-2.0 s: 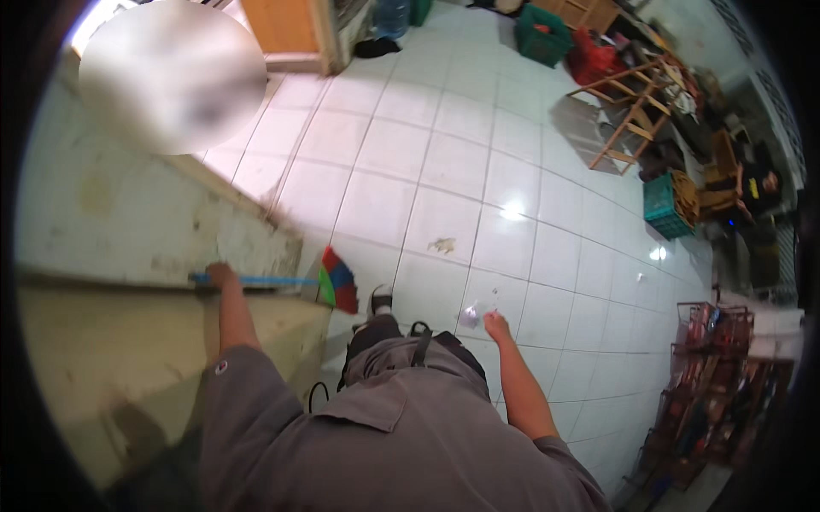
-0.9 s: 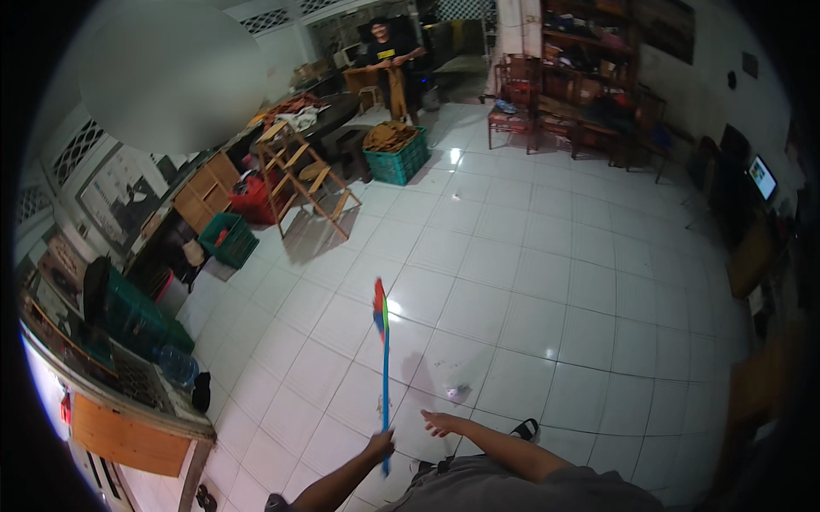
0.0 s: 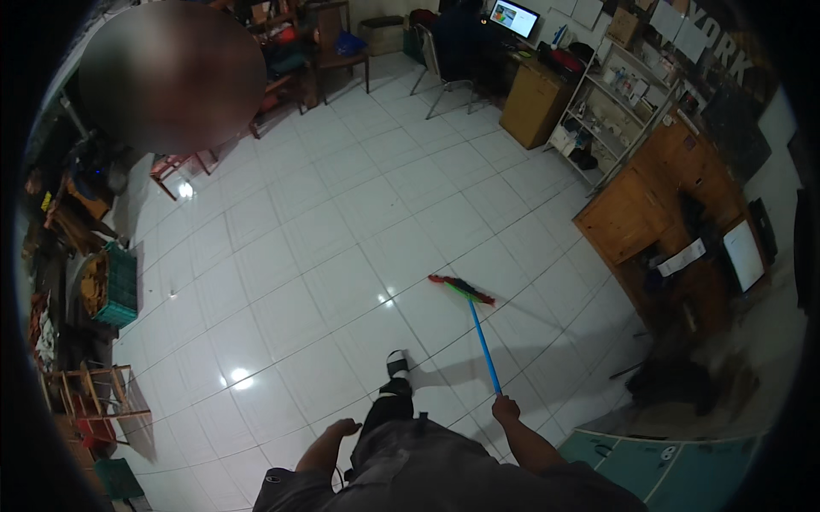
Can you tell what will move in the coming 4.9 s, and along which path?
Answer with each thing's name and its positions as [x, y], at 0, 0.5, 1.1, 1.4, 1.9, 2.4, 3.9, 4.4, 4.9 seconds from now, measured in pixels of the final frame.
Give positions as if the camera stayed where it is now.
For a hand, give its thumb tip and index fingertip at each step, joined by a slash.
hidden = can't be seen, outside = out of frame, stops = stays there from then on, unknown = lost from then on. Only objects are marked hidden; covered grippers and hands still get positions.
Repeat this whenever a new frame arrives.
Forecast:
broom with blue handle and multicolored bristles: [482, 339] [492, 238] [411, 119] [395, 94] [385, 58] [354, 31] [381, 49] [378, 66] [372, 50]
left hand: [363, 425]/[352, 424] [378, 253]/[368, 253] [402, 146]/[399, 148] [375, 132]/[371, 139] [366, 69]/[363, 74] [355, 60]/[354, 65] [360, 57]/[356, 61] [346, 64]/[342, 66] [347, 66]/[344, 69]
right hand: [497, 397]/[503, 398] [487, 280]/[493, 281] [428, 136]/[431, 137] [410, 106]/[413, 108] [392, 66]/[394, 69] [362, 35]/[363, 36] [383, 38]/[387, 41] [374, 70]/[379, 71] [368, 60]/[371, 58]

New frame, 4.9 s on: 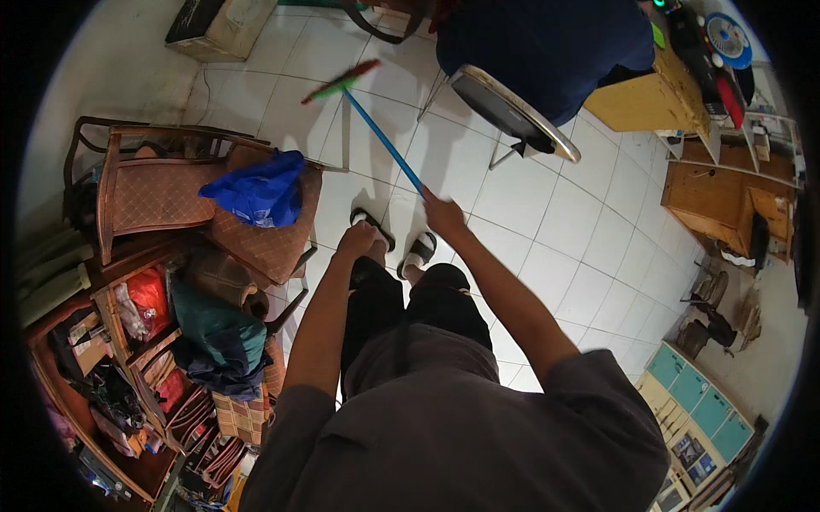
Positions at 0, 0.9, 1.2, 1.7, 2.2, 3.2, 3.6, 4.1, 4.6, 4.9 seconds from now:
broom with blue handle and multicolored bristles: [381, 136] [390, 303] [377, 294] [375, 365] [505, 379] [529, 311] [497, 284] [538, 305] [494, 355] [404, 440]
left hand: [374, 228]/[368, 228] [358, 334]/[353, 330] [355, 359]/[350, 357] [359, 373]/[353, 367] [378, 373]/[369, 366] [366, 306]/[358, 297] [396, 275]/[387, 267] [376, 278]/[367, 270] [382, 369]/[380, 359] [424, 443]/[417, 428]
right hand: [426, 206]/[420, 186] [441, 364]/[441, 347] [427, 341]/[424, 326] [405, 412]/[409, 406] [506, 407]/[500, 409] [518, 340]/[517, 345] [483, 330]/[479, 338] [518, 325]/[518, 329] [474, 370]/[469, 361] [404, 452]/[410, 444]

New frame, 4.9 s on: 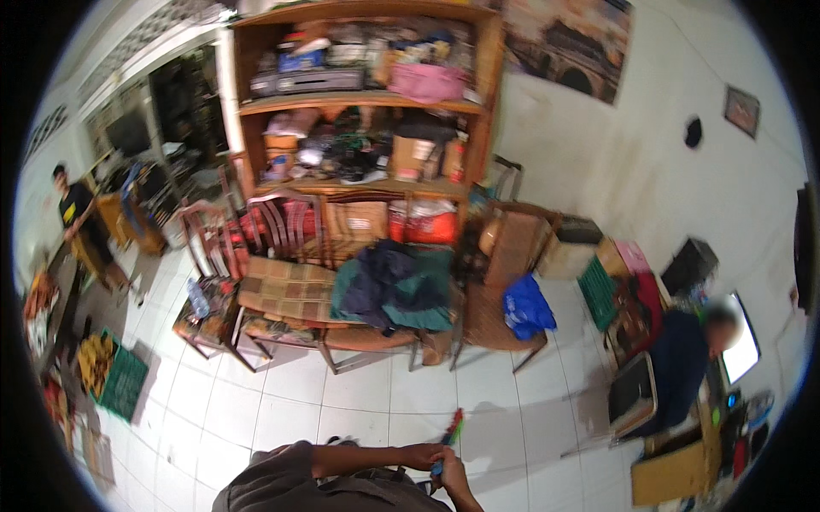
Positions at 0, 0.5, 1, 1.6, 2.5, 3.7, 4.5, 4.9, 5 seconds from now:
broom with blue handle and multicolored bristles: [445, 448] [232, 408] [129, 374] [108, 302] hidden hidden [176, 183] [162, 206] [154, 225]
small thin rubber band: hidden hidden [160, 373] [156, 226] [195, 94] [238, 49] [211, 59] hidden hidden
left hand: [441, 470]/[451, 458] [239, 407]/[241, 411] [134, 366]/[133, 373] [110, 296]/[111, 305] [161, 219]/[160, 220] [189, 173]/[189, 173] [178, 188]/[180, 185] [156, 214]/[157, 213] [140, 227]/[142, 227]
right hand: [449, 447]/[434, 457] [243, 399]/[249, 399] [175, 382]/[175, 380] [137, 293]/[141, 292] [203, 94]/[209, 90] [245, 51]/[250, 47] [198, 122]/[202, 119] [165, 222]/[167, 225] [155, 235]/[157, 238]

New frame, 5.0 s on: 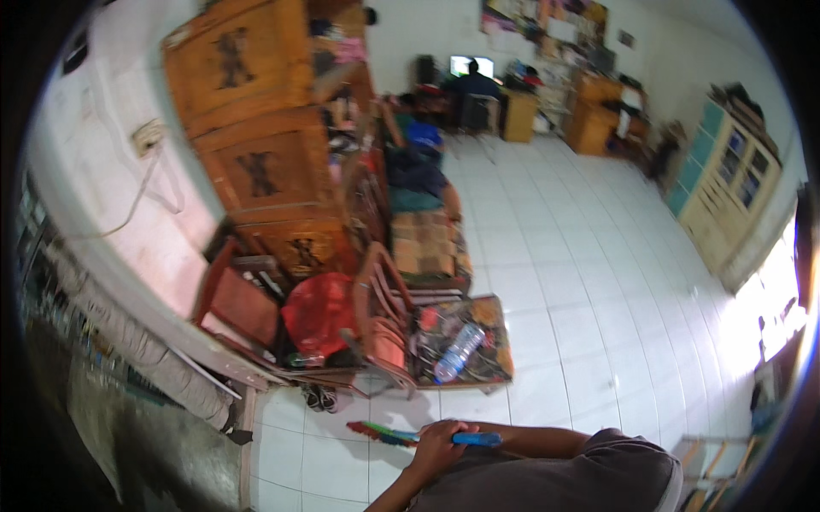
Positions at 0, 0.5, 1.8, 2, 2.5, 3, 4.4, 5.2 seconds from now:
broom with blue handle and multicolored bristles: [423, 439] [599, 391] [585, 170] [571, 147] [547, 130] [537, 133] [508, 127] [499, 127]
left hand: [470, 436]/[466, 429] [632, 392]/[627, 390] [616, 171]/[610, 169] [603, 144]/[597, 147] [564, 117]/[562, 118] [531, 122]/[529, 125] [528, 149]/[527, 153] [528, 146]/[527, 150]
right hand: [436, 435]/[431, 441] [582, 400]/[575, 406] [587, 188]/[581, 194] [576, 162]/[573, 164] [557, 146]/[555, 148] [545, 134]/[545, 137] [519, 129]/[516, 129] [510, 131]/[508, 131]

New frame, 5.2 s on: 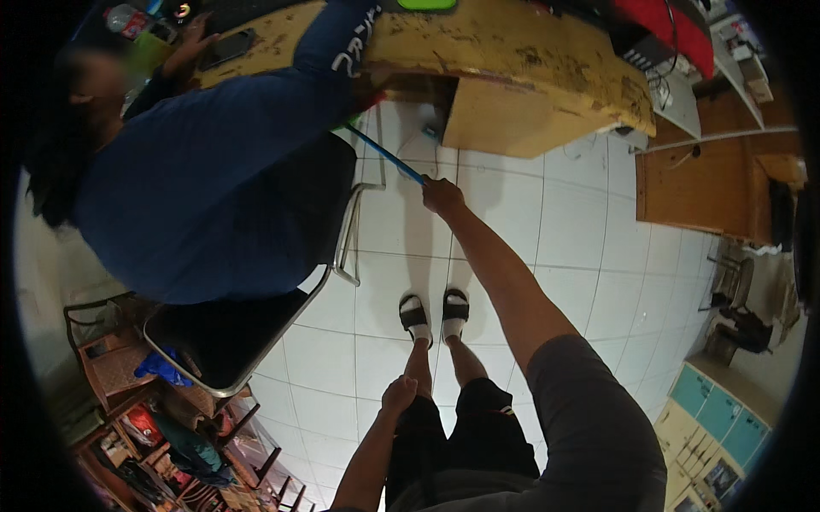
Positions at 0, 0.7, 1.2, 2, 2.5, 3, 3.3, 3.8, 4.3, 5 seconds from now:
broom with blue handle and multicolored bristles: [391, 157] [448, 237] [393, 187] [398, 176] [496, 257] [500, 230] [475, 217] [552, 238] [567, 267] [416, 339]
left hand: [414, 379]/[406, 382] [419, 383]/[410, 384] [429, 395]/[424, 398] [441, 389]/[435, 388] [432, 370]/[427, 374] [420, 391]/[413, 393] [421, 383]/[414, 386] [419, 380]/[411, 379] [403, 380]/[395, 380] [362, 380]/[355, 376]
right hand: [428, 191]/[427, 176] [488, 307]/[491, 304] [421, 232]/[421, 217] [444, 201]/[438, 190] [549, 346]/[552, 327] [552, 288]/[551, 278] [512, 279]/[514, 272] [579, 311]/[582, 300] [584, 346]/[587, 337] [426, 364]/[421, 364]

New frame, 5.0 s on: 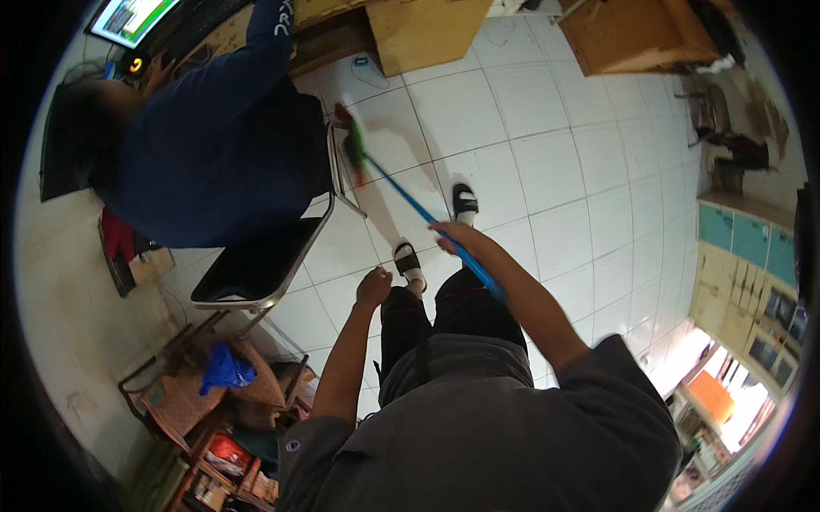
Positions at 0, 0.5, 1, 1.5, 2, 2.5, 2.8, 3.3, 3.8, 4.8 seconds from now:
broom with blue handle and multicolored bristles: [416, 207] [557, 247] [464, 234] [544, 216] [555, 207] [537, 99] [592, 145] [583, 65] [582, 52] [631, 140]
left hand: [391, 272]/[385, 275] [355, 301]/[344, 299] [446, 232]/[435, 230] [465, 206]/[454, 199] [469, 144]/[457, 138] [517, 80]/[507, 77] [513, 64]/[503, 61] [557, 76]/[547, 73] [528, 66]/[517, 65] [537, 67]/[525, 65]
right hand: [434, 224]/[431, 230] [540, 264]/[540, 272] [464, 284]/[463, 276] [530, 246]/[522, 248] [541, 228]/[538, 230] [535, 126]/[534, 124] [585, 163]/[579, 164] [584, 87]/[581, 83] [584, 73]/[580, 70] [627, 153]/[625, 165]

